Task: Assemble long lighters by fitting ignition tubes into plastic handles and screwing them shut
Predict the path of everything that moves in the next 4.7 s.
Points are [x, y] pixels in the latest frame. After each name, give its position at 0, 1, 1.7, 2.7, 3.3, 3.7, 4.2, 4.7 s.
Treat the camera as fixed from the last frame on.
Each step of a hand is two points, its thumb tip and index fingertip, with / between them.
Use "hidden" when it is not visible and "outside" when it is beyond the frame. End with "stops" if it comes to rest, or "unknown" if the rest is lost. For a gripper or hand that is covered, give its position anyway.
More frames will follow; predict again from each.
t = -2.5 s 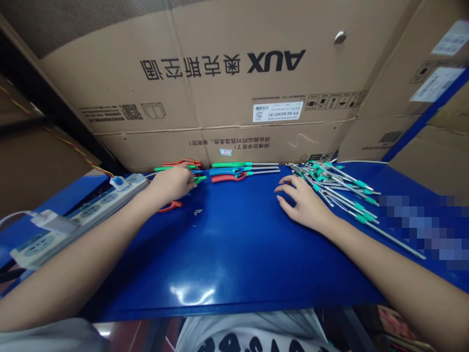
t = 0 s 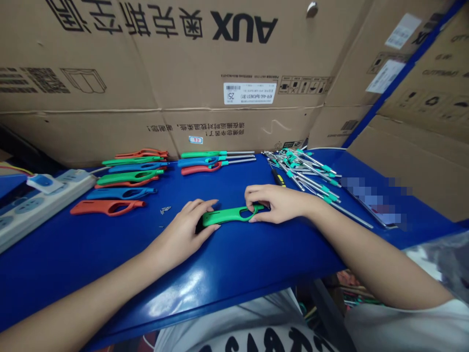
green lighter handle half: [229, 216] [238, 230] [232, 224] [227, 222] [220, 225] stops
green lighter handle half: [229, 213] [226, 206] [227, 206] [222, 204] stops
metal ignition tube with wire: hidden hidden hidden [291, 160] [249, 193] [237, 210] [232, 219] [231, 220]
left hand: [219, 222]/[221, 203] [220, 218]/[217, 199] [224, 237]/[228, 222] [211, 229]/[216, 221] [218, 220]/[214, 187] [218, 221]/[221, 210] [216, 226]/[224, 220] [218, 228]/[226, 222]
right hand: [252, 221]/[256, 215] [251, 218]/[256, 215] [246, 214]/[246, 211] [287, 163]/[286, 159] [246, 197]/[246, 195] [238, 216]/[238, 211] [237, 222]/[232, 220] [236, 224]/[229, 225]

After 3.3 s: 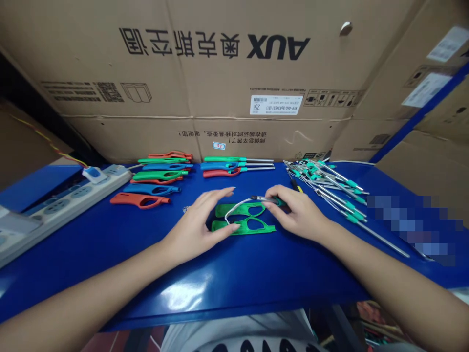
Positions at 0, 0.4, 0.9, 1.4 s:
metal ignition tube with wire: [270, 200] [257, 217] [252, 224] [250, 226]
left hand: [237, 224]/[236, 192] [238, 225]/[241, 215] [236, 230]/[245, 225] [238, 231]/[247, 227]
right hand: [266, 204]/[266, 202] [257, 223]/[257, 218] [256, 228]/[250, 225] [255, 230]/[246, 230]

